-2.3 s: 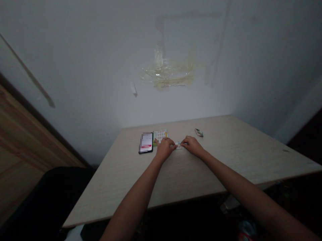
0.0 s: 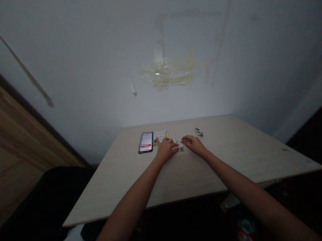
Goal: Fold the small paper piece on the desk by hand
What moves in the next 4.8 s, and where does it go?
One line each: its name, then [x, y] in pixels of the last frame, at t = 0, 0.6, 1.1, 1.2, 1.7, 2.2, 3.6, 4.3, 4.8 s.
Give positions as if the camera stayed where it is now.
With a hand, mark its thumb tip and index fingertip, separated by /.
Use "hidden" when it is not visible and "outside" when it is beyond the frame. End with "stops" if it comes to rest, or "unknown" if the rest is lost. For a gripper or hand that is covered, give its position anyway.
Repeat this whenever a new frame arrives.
right hand: [183, 142]/[182, 141] [184, 145]/[183, 143] [183, 141]/[183, 140] [182, 141]/[183, 139] [183, 141]/[182, 137] [183, 141]/[182, 141] [186, 149]/[182, 148] stops

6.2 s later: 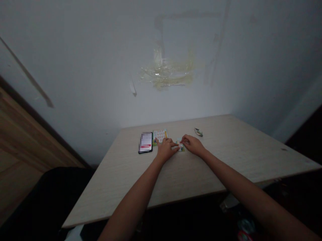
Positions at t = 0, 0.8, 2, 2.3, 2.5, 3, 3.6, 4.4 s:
right hand: [184, 143]/[182, 142] [182, 141]/[182, 140] [183, 142]/[181, 141] [183, 144]/[181, 144] [184, 146]/[182, 145] [186, 150]/[182, 150] [186, 148]/[183, 150] [184, 143]/[182, 143]

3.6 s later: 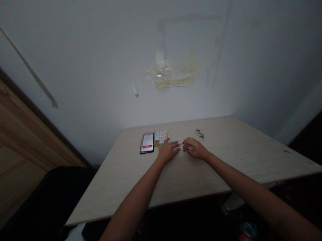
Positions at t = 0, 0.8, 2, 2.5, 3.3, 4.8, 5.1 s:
right hand: [188, 149]/[185, 150] [186, 143]/[183, 143] [185, 140]/[183, 140] [185, 140]/[182, 139] [185, 141]/[183, 140] [189, 149]/[186, 150] [189, 149]/[186, 151]

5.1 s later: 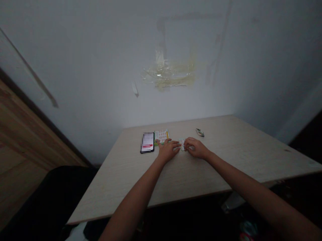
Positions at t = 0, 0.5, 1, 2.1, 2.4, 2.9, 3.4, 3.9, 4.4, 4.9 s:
left hand: [180, 148]/[182, 145] [180, 148]/[182, 146] [180, 149]/[182, 146] [181, 148]/[181, 146] [181, 149]/[178, 145] [179, 149]/[176, 144] [175, 145]/[178, 137] [179, 146]/[180, 144] stops
right hand: [189, 149]/[186, 150] [188, 146]/[185, 147] [187, 143]/[185, 142] [183, 143]/[182, 138] [184, 145]/[182, 139] [184, 145]/[182, 137] [186, 140]/[186, 140] [187, 143]/[186, 143] [187, 144]/[188, 144] [189, 144]/[188, 146]

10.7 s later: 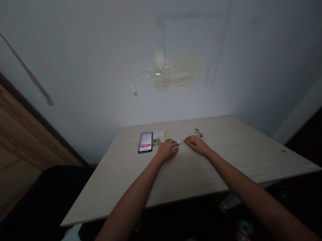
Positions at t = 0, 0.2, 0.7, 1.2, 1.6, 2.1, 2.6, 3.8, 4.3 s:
right hand: [186, 143]/[183, 144] [185, 145]/[182, 145] [185, 145]/[182, 145] [185, 143]/[183, 143] [186, 143]/[183, 143] [185, 146]/[182, 145] [184, 146]/[182, 146] [185, 145]/[183, 145] [181, 147]/[181, 145]

